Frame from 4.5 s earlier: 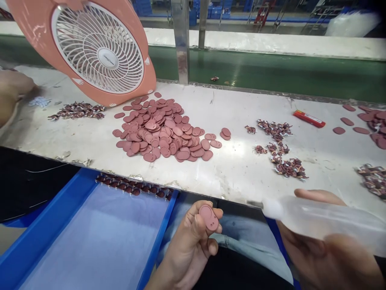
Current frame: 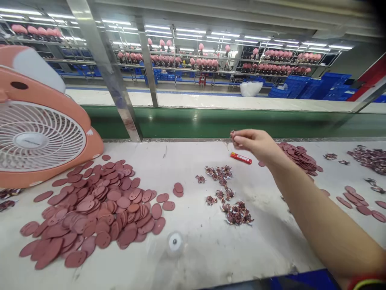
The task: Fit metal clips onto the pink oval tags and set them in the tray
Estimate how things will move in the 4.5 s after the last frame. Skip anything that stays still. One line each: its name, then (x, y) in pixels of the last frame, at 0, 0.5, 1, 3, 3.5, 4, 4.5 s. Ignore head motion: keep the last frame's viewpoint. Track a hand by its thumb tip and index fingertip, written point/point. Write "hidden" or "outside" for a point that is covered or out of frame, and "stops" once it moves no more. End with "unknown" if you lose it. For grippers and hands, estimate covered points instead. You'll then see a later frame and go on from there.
small maroon and silver clip: (234, 137) outside outside hidden outside hidden outside
right hand: (232, 137)/(230, 137) outside outside unknown

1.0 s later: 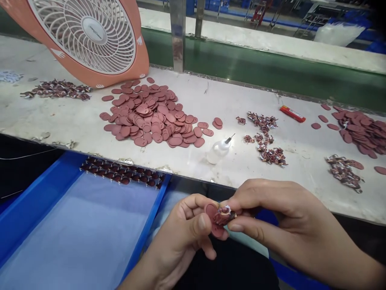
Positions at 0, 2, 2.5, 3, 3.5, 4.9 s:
pink oval tag: (214, 220) (222, 231) (215, 215) (220, 225) (211, 214) (169, 185)
small maroon and silver clip: (225, 215) hidden (224, 229) (231, 249) (218, 229) (160, 198)
left hand: (211, 214)/(216, 217) (225, 241)/(221, 222) (215, 210)/(219, 217) (223, 229)/(223, 231) (209, 209)/(212, 222) (171, 198)/(165, 202)

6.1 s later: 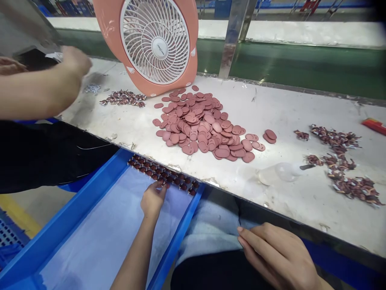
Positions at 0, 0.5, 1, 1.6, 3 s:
clear glue bottle with needle tip: (281, 173) (281, 173) (281, 173) (279, 172) outside
pink oval tag: hidden hidden hidden (232, 180) (248, 226)
right hand: (245, 237)/(239, 233) (247, 235)/(242, 233) (255, 235)/(249, 232) (266, 178)/(270, 165) outside/(356, 215)

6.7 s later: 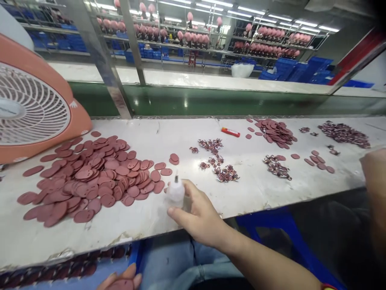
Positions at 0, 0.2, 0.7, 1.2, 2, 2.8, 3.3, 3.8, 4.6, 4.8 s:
pink oval tag: hidden hidden hidden (172, 274) outside (174, 285) outside outside outside (150, 282)
small maroon and silver clip: hidden hidden (204, 163) (208, 219) (183, 285) (180, 282) outside outside outside outside
right hand: (170, 212)/(166, 189) (179, 203)/(179, 171) (197, 164)/(199, 160) (208, 227)/(202, 220) (188, 288)/outside (187, 284)/outside outside outside outside outside

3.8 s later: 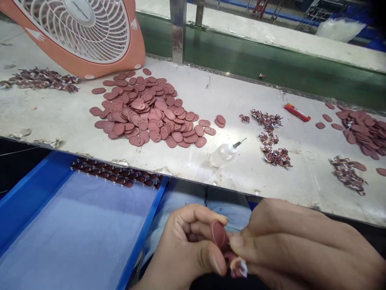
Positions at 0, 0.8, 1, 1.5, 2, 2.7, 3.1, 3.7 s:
clear glue bottle with needle tip: (223, 155) (223, 155) (223, 155) (223, 155) (223, 155) (223, 155) (221, 156) (220, 200)
pink oval tag: (220, 236) (195, 214) (192, 208) (169, 191) (131, 189) (129, 189) hidden hidden
small maroon and silver clip: (236, 264) (202, 218) (197, 215) (162, 203) (129, 193) (125, 193) hidden hidden
left hand: (232, 256)/(222, 224) (184, 211)/(205, 205) (175, 206)/(203, 193) (170, 204)/(170, 208) (132, 190)/(130, 189) (131, 188)/(127, 188) (173, 170)/(162, 150) (196, 228)/(208, 226)
right hand: (242, 267)/(230, 263) (211, 224)/(196, 212) (204, 217)/(192, 210) (175, 211)/(166, 204) (190, 229)/(184, 230) (200, 221)/(192, 221) (213, 170)/(229, 146) (204, 213)/(202, 197)

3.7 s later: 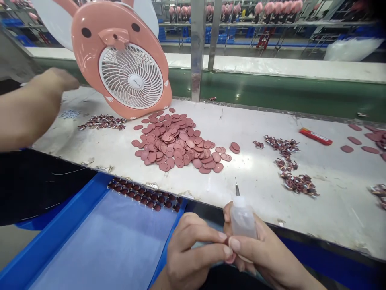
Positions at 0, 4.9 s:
clear glue bottle with needle tip: (243, 226) (249, 172)
small maroon and silver clip: (361, 115) (305, 108)
right hand: (229, 237)/(225, 222) (303, 107)/(305, 104)

